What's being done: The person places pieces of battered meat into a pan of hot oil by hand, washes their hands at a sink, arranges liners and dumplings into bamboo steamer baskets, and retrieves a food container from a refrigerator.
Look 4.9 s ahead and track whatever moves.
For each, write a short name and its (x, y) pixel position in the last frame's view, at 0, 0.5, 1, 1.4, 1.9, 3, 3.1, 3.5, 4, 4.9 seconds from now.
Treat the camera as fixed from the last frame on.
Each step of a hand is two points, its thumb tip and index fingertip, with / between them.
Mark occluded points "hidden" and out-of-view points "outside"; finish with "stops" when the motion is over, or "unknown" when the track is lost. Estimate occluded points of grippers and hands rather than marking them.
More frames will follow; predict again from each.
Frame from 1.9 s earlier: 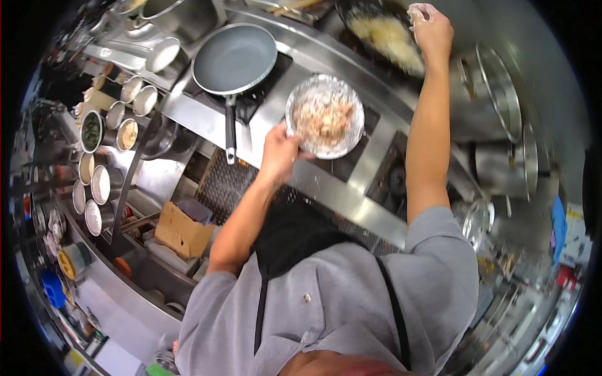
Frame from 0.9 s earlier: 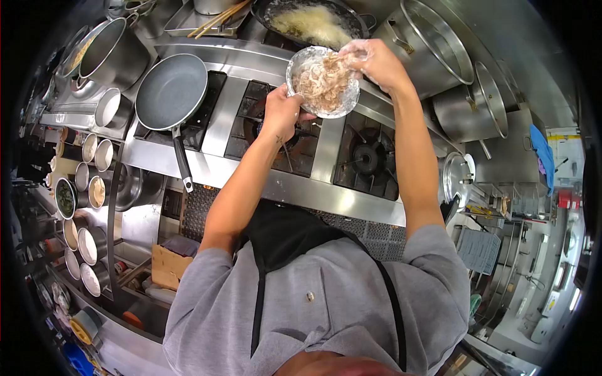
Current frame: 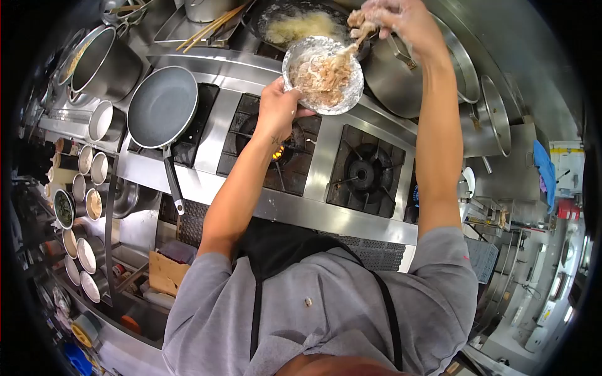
flour-coated metal bowl: (323, 75) (319, 67) (279, 115) (246, 150) (258, 141) (278, 71) (268, 78) (232, 115) (228, 136) (268, 132)
clump of battered meat: (359, 26) outside (351, 16) (347, 30) hidden hidden hidden hidden hidden hidden
clump of battered meat: hidden hidden hidden hidden hidden (327, 4) (318, 9) (295, 44) hidden hidden
left hand: (302, 92)/(306, 79) (299, 84)/(303, 72) (255, 140)/(259, 127) (229, 181)/(230, 165) (238, 167)/(242, 152) (260, 94)/(261, 81) (251, 102)/(253, 89) (217, 144)/(218, 128) (213, 165)/(214, 146) (251, 152)/(255, 136)
right hand: (371, 12)/(366, 10) outside outside/(358, 1) (348, 19)/(349, 18) (277, 132)/(260, 109) outside outside (292, 37)/(291, 37) (317, 17)/(315, 16) (276, 118)/(261, 108)

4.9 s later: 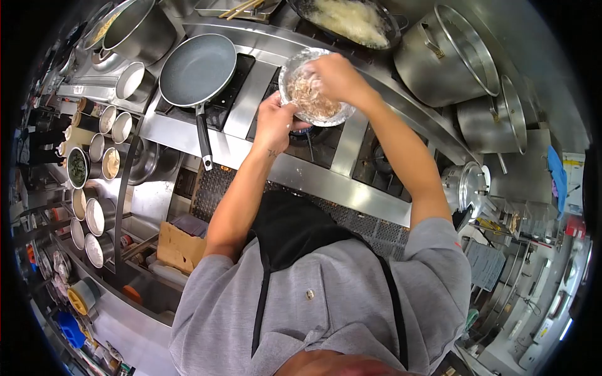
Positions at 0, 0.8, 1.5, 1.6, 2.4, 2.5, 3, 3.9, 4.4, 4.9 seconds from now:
flour-coated metal bowl: (316, 88) (319, 60) (265, 103) (263, 104) (300, 82) (303, 87) (338, 103) (357, 65) (330, 87) (343, 98)
clump of battered meat: hidden outside (311, 10) hidden hidden hidden hidden hidden hidden hidden
clump of battered meat: hidden hidden hidden hidden hidden hidden (366, 69) (401, 13) hidden hidden
left hand: (299, 104)/(302, 91) (298, 78)/(300, 68) (250, 131)/(250, 116) (248, 133)/(248, 117) (284, 98)/(287, 86) (286, 103)/(289, 91) (326, 115)/(330, 102) (342, 78)/(345, 70) (314, 106)/(316, 93) (326, 117)/(330, 104)
right hand: (322, 79)/(309, 68) outside outside outside (321, 57)/(317, 49) (317, 80)/(312, 66) (375, 64)/(367, 56) (400, 15)/(393, 7) (398, 8)/(399, 5) (344, 116)/(334, 95)

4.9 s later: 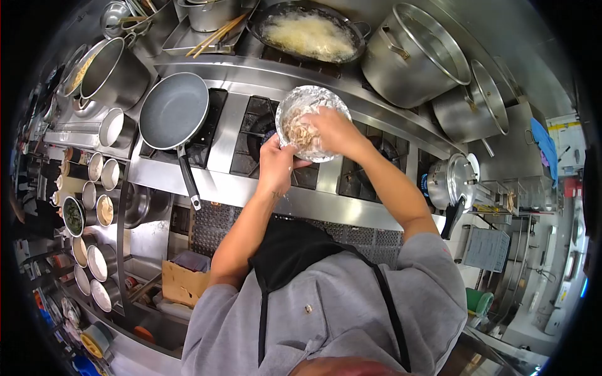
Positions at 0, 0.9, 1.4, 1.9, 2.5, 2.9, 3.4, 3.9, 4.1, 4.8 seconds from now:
flour-coated metal bowl: (312, 123) (325, 63) (325, 42) (300, 85) (236, 159) (249, 150) (253, 154) (276, 116) (282, 83) (244, 113)
clump of battered meat: hidden (352, 26) (353, 7) (354, 25) (349, 34) hidden hidden hidden hidden hidden
clump of battered meat: hidden hidden hidden hidden hidden hidden hidden (286, 75) (310, 10) (298, 39)
left hand: (299, 144)/(301, 131) (309, 81)/(311, 70) (311, 57)/(312, 47) (285, 104)/(282, 96) (229, 190)/(225, 177) (236, 180)/(235, 167) (239, 181)/(239, 167) (262, 137)/(264, 125) (267, 105)/(267, 93) (233, 141)/(232, 127)
right hand: (317, 138)/(305, 120) outside outside outside (351, 20)/(352, 18) outside (259, 137)/(249, 126) (293, 76)/(278, 64) (315, 3)/outside (297, 27)/(297, 24)

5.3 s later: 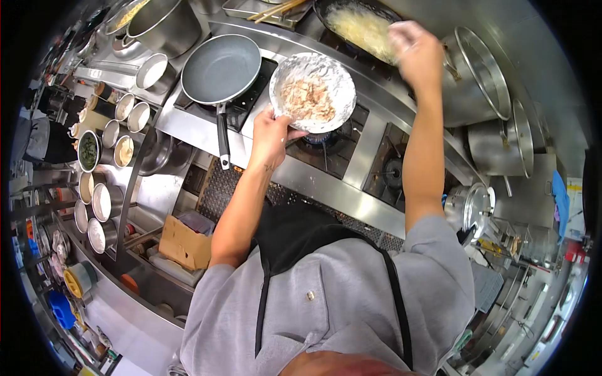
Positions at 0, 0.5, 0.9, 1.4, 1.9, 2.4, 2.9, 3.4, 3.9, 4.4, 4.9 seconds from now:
flour-coated metal bowl: (312, 93) (355, 97) (360, 47) (318, 58) (310, 80) (346, 92) (366, 36) (332, 58) (301, 88) (355, 103) (385, 30)
clump of battered meat: hidden (373, 87) outside (337, 10) hidden hidden hidden hidden hidden hidden hidden
clump of battered meat: hidden hidden hidden hidden hidden (358, 84) outside (372, 1) hidden hidden hidden
left hand: (293, 115)/(296, 101) (336, 111)/(339, 100) (344, 62)/(343, 51) (303, 77)/(302, 64) (290, 100)/(292, 87) (326, 107)/(331, 97) (351, 48)/(351, 39) (315, 76)/(314, 65) (284, 113)/(283, 100) (337, 116)/(341, 106) (368, 41)/(370, 32)
right hand: (387, 37)/(385, 28) (377, 81)/(369, 69) outside outside outside (362, 79)/(353, 72) outside outside outside (363, 99)/(358, 88) outside

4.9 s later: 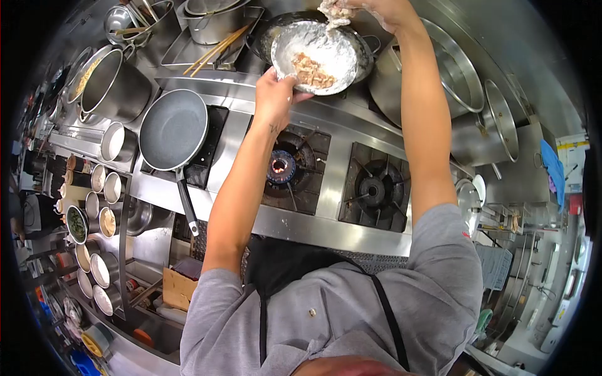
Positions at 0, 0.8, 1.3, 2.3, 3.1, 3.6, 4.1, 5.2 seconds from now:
flour-coated metal bowl: (314, 57) (254, 90) (218, 201) (294, 126) (313, 63) (258, 135) (271, 144) (235, 106)
clump of battered meat: (335, 12) outside (312, 25) hidden hidden hidden hidden hidden
clump of battered meat: hidden hidden hidden (295, 124) (342, 29) (353, 60) hidden hidden
clump of battered meat: hidden hidden hidden hidden hidden hidden (274, 150) (299, 17)
left hand: (296, 77)/(298, 65) (239, 119)/(237, 108) (215, 234)/(209, 221) (274, 148)/(276, 133) (296, 82)/(296, 70) (243, 163)/(242, 148) (256, 172)/(255, 156) (222, 136)/(218, 121)
right hand: (340, 2)/outside outside (314, 11)/(312, 11) (299, 125)/(290, 114) (360, 8)/(355, 5) (353, 45)/(354, 43) (282, 148)/(268, 135) outside

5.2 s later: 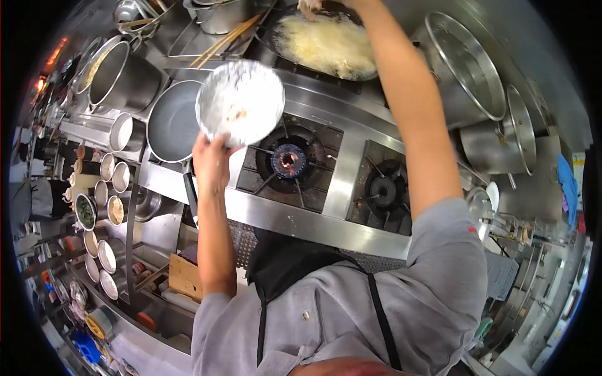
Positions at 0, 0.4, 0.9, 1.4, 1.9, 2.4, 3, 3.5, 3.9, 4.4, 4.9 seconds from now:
flour-coated metal bowl: (240, 102) (206, 166) (238, 166) (290, 166) (291, 122) (282, 205) (380, 305) (392, 325) (393, 321) (405, 323) (443, 326)
clump of battered meat: (309, 8) (281, 28) hidden hidden hidden hidden hidden hidden hidden hidden hidden
clump of battered meat: (235, 115) (206, 175) (232, 175) (279, 169) (329, 37) hidden hidden hidden hidden hidden hidden
left hand: (225, 134)/(222, 118) (200, 199)/(195, 186) (225, 195)/(225, 178) (272, 189)/(275, 176) (274, 153)/(273, 135) (265, 235)/(264, 219) (290, 237)/(289, 238) (291, 223)/(300, 230) (288, 222)/(297, 226) (307, 258)/(300, 259) (422, 277)/(420, 273)
right hand: outside (285, 15)/(283, 13) (272, 117)/(258, 105) (287, 174)/(274, 160) (324, 37)/(320, 33) (361, 54)/(357, 46) (394, 312)/(397, 306) (401, 331)/(405, 326) (400, 328)/(404, 323) (411, 331)/(413, 328) (440, 333)/(439, 332)

